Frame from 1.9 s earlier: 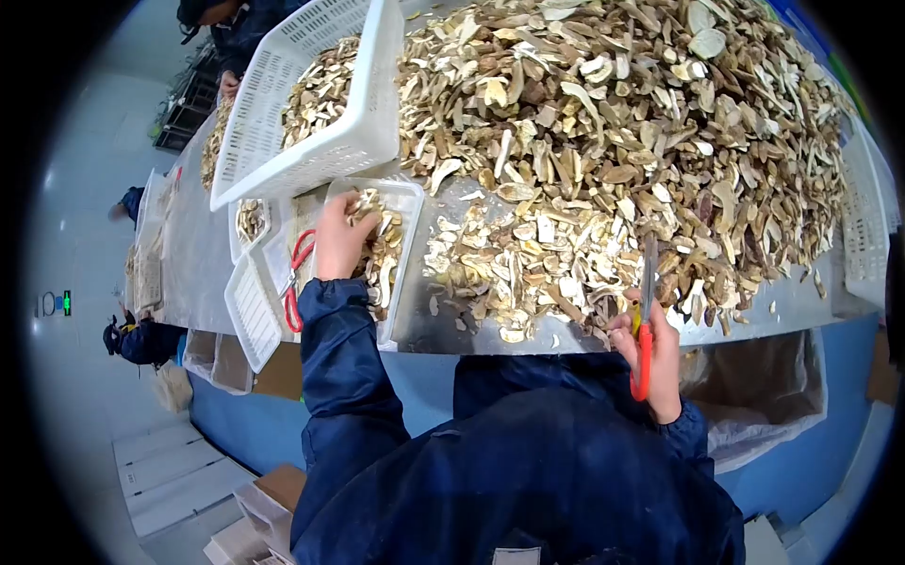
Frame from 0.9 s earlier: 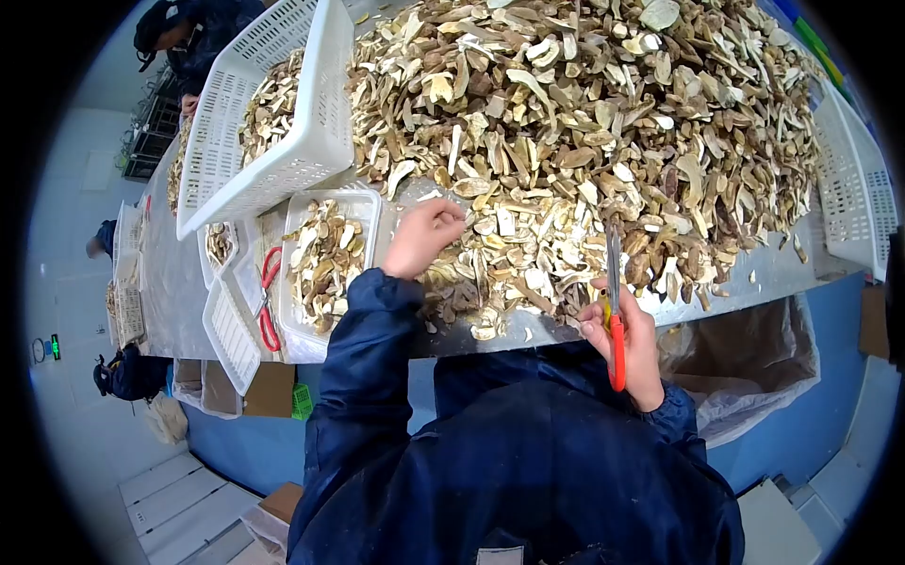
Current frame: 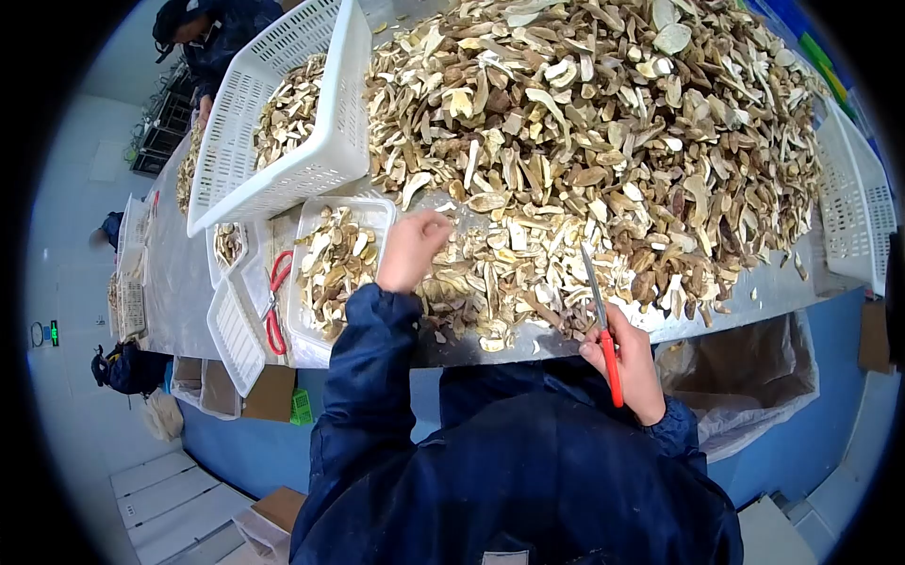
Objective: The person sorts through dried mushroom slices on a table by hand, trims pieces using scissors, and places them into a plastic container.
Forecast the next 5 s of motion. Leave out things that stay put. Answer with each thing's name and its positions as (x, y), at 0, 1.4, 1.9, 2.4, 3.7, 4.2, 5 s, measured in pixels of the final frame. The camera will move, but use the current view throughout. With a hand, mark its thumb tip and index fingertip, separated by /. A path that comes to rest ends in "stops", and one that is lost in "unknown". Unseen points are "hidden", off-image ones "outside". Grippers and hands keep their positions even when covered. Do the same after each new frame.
scissors with red and yellow handles: (604, 328) (611, 330) (613, 326) (611, 325) (602, 328) (605, 334) (579, 330)
few pale mushroom slices: hidden hidden hidden hidden (444, 213) (479, 211) (513, 267)
left hand: (449, 235)/(445, 230) (465, 253)/(463, 240) (417, 183)/(419, 190) (473, 183)/(456, 186) (449, 223)/(456, 223) (485, 220)/(481, 200) (509, 242)/(512, 237)
right hand: (577, 349)/(594, 306) (585, 350)/(603, 308) (587, 350)/(605, 308) (585, 345)/(602, 302) (577, 349)/(593, 304) (579, 354)/(597, 310) (556, 353)/(584, 301)

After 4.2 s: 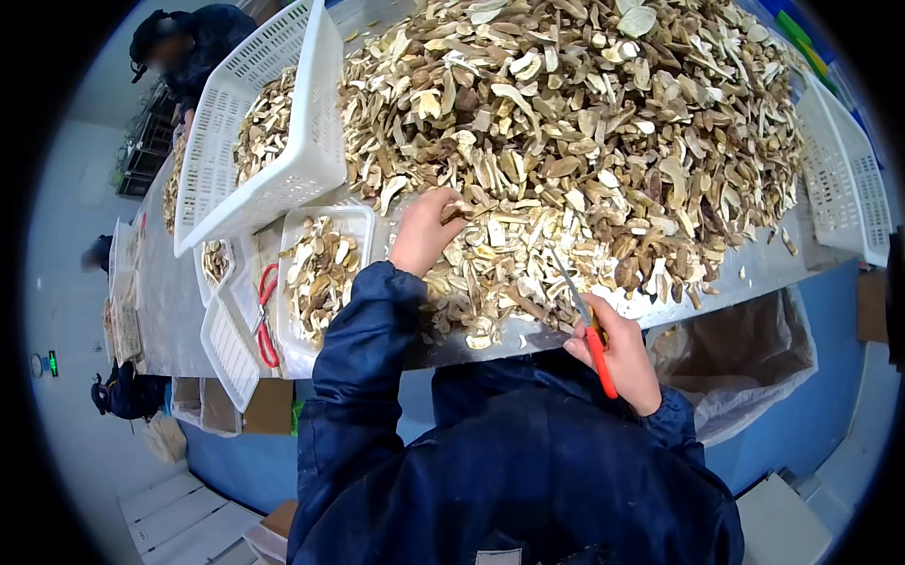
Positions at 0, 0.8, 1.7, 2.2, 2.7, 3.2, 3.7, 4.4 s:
scissors with red and yellow handles: (588, 323) (561, 321) (554, 324) (586, 337) (622, 306) stops
few pale mushroom slices: (455, 210) (489, 263) (486, 284) (397, 264) hidden hidden hidden hidden
left hand: (462, 219)/(457, 199) (483, 238)/(487, 233) (514, 270)/(507, 261) (384, 242)/(395, 235) (476, 219)/(476, 192) (470, 203)/(463, 197) (482, 208)/(475, 199) (470, 237)/(470, 233)
right hand: (564, 345)/(579, 299) (540, 346)/(565, 291) (531, 349)/(546, 312) (580, 361)/(581, 332) (597, 327)/(598, 285) stops

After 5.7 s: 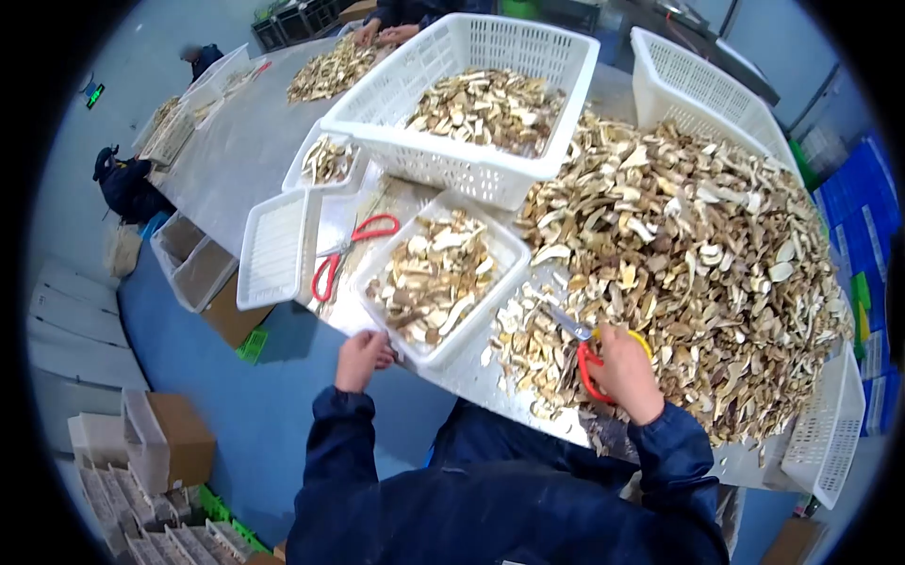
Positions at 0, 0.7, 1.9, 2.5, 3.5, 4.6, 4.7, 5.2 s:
scissors with red and yellow handles: (593, 343) (622, 375) (622, 375) (622, 375) (585, 342) (499, 247) stops
shallow white plastic container: (440, 277) (515, 307) (862, 458) (808, 265) (387, 285) (403, 285) stops
heap of small mushroom scraps: hidden hidden hidden hidden (547, 357) (572, 381) (574, 376) (592, 346)
left hand: (382, 332)/(386, 343) (413, 337)/(426, 322) (574, 305)/(574, 299) (623, 328)/(622, 271) (386, 353)/(410, 341) (555, 408)/(554, 346) (549, 401)/(538, 338) (599, 360)/(595, 330)
right hand: (591, 356)/(607, 336) (612, 348)/(602, 348) (852, 472)/(850, 471) (868, 380)/(862, 358) (595, 365)/(600, 323) (578, 411)/(633, 390) (583, 402)/(638, 382) (611, 357)/(619, 340)

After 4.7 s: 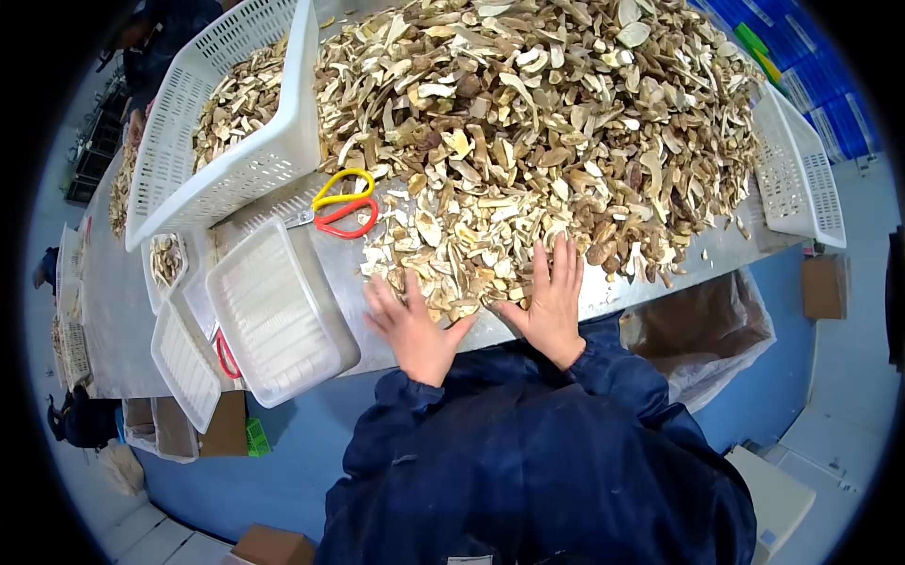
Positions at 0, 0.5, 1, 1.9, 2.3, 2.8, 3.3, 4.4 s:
heap of small mushroom scraps: (478, 274) (471, 234) (515, 229) hidden hidden hidden hidden hidden
left hand: (468, 316)/(405, 270) (481, 247)/(455, 220) (527, 231)/(520, 201) (510, 317)/(466, 272) (473, 219)/(432, 177) (402, 277)/(360, 254) (450, 215)/(435, 192) (544, 169)/(527, 144)
right hand: (500, 296)/(543, 239) (490, 236)/(490, 211) (567, 226)/(551, 202) (561, 306)/(574, 270) (494, 216)/(509, 184) (548, 264)/(550, 238) (472, 207)/(467, 189) (731, 288)/(729, 274)

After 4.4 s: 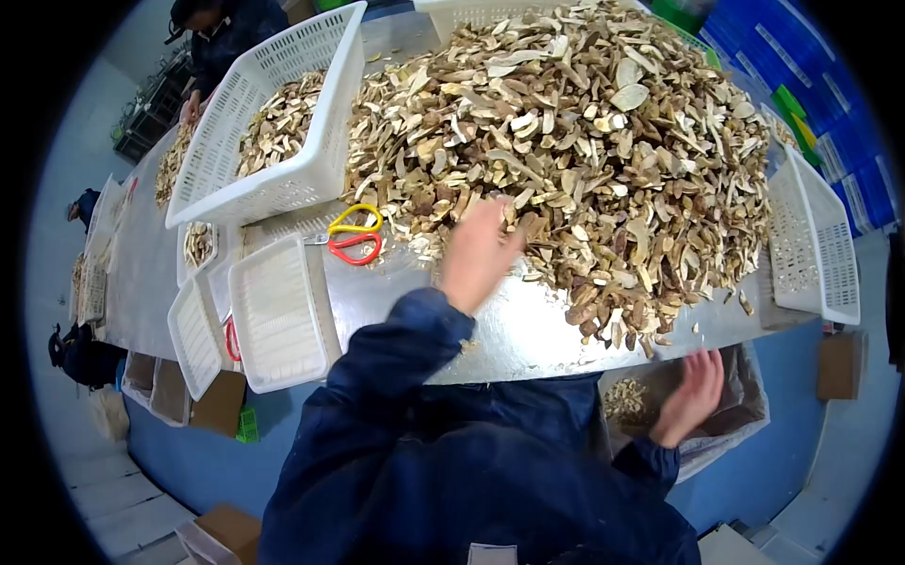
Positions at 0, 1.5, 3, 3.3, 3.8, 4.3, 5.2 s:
handful of dried mushroom slices: hidden (444, 320) (435, 330) (433, 335) (435, 333) (430, 324) (432, 336)
left hand: (518, 229)/(507, 205) (430, 298)/(454, 286) (411, 301)/(442, 288) (420, 304)/(454, 300) (424, 306)/(442, 293) (415, 301)/(424, 288) (428, 312)/(440, 302)
right hand: (710, 364)/(711, 349) (514, 263)/(508, 251) (518, 276)/(526, 272) (510, 279)/(519, 276) (482, 259)/(493, 261) (466, 265)/(475, 257) (486, 255)/(497, 265)

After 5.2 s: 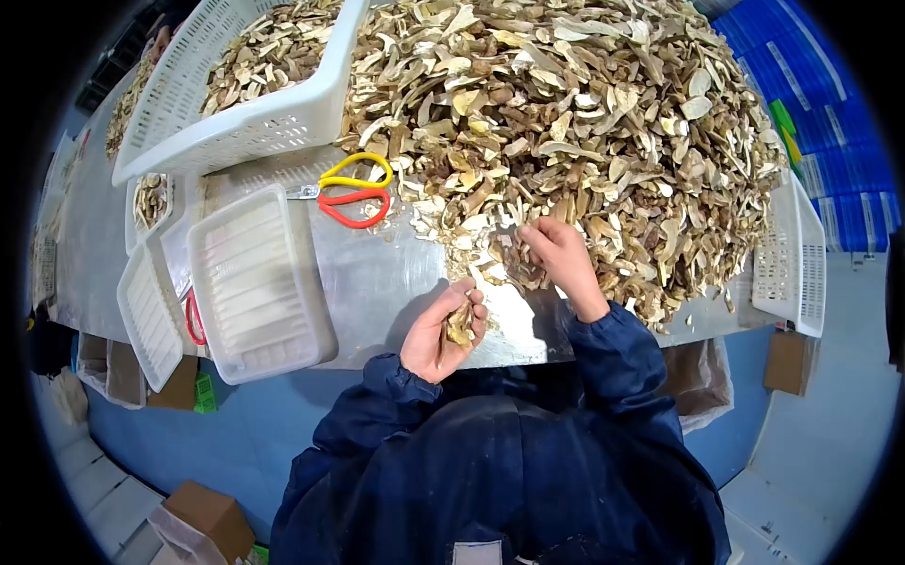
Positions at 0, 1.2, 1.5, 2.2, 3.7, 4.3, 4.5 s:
handful of dried mushroom slices: (460, 323) (452, 329) (446, 318) (476, 328) (490, 345) (481, 342) (488, 338)
left hand: (456, 295)/(468, 283) (438, 291)/(456, 295) (428, 281)/(448, 277) (480, 299)/(484, 298) (490, 316)/(508, 313) (469, 306)/(495, 299) (480, 305)/(505, 297)
right hand: (520, 232)/(527, 243) (495, 247)/(502, 245) (488, 233)/(495, 224) (501, 317)/(504, 312) (565, 281)/(569, 269) (558, 269)/(559, 259) (541, 295)/(541, 279)

